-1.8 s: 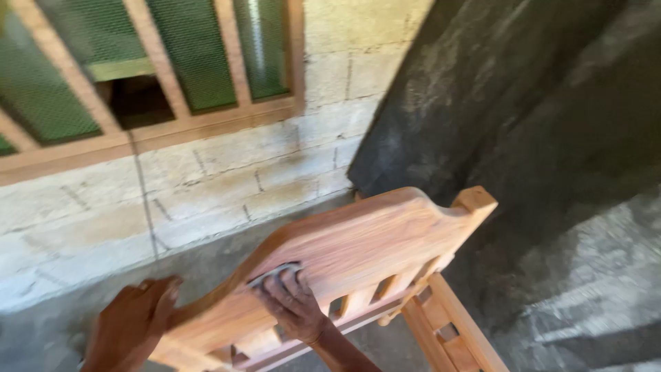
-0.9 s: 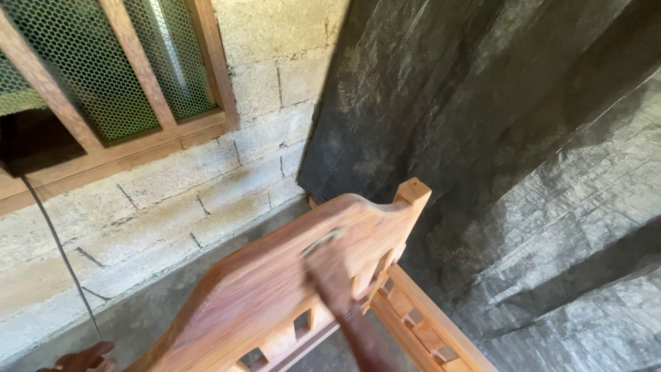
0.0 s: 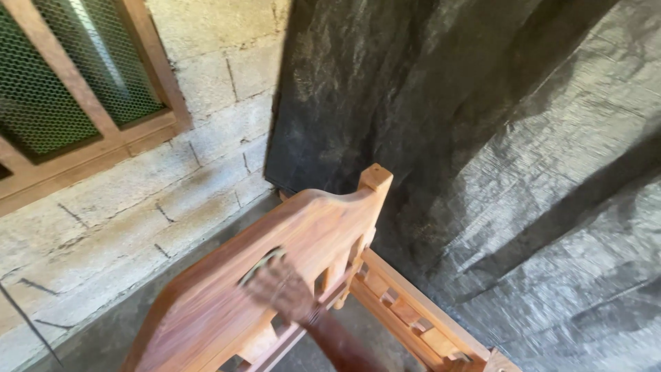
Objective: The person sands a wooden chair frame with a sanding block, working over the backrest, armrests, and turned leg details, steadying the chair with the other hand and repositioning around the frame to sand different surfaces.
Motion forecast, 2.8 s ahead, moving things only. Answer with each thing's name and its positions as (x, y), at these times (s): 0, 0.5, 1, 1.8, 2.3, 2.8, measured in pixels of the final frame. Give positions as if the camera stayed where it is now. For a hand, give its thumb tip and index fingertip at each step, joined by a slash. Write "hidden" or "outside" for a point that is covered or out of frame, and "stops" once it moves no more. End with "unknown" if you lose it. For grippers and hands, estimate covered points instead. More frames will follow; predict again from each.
grey-green sanding block: (262, 267) (370, 250) (393, 305) outside (444, 353) (444, 321)
right hand: (260, 286)/(243, 285) (372, 257)/(371, 237) (421, 308)/(398, 294) outside/(434, 360) (450, 347)/(447, 352) (439, 301)/(437, 309)

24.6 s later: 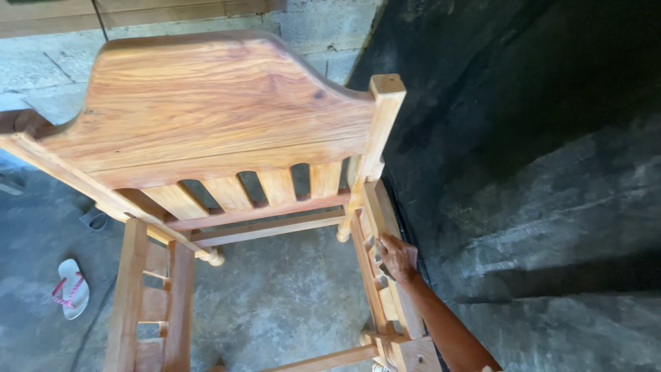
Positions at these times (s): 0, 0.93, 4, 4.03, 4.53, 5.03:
grey-green sanding block: (383, 260) hidden (360, 223) (360, 225) (354, 279) (346, 351)
right hand: (375, 241)/(379, 242) (352, 211)/(354, 203) (356, 200)/(357, 215) (357, 203)/(357, 218) unknown

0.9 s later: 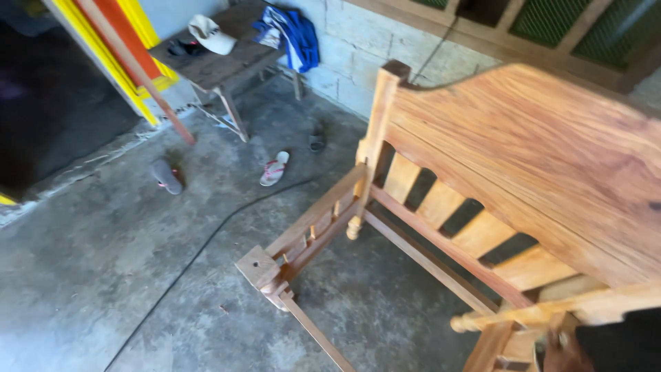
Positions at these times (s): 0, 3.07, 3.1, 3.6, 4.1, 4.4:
grey-green sanding block: hidden (543, 354) (540, 355) outside outside outside
right hand: (544, 335)/(551, 330) (559, 331)/(545, 344) (556, 334)/(542, 345) unknown

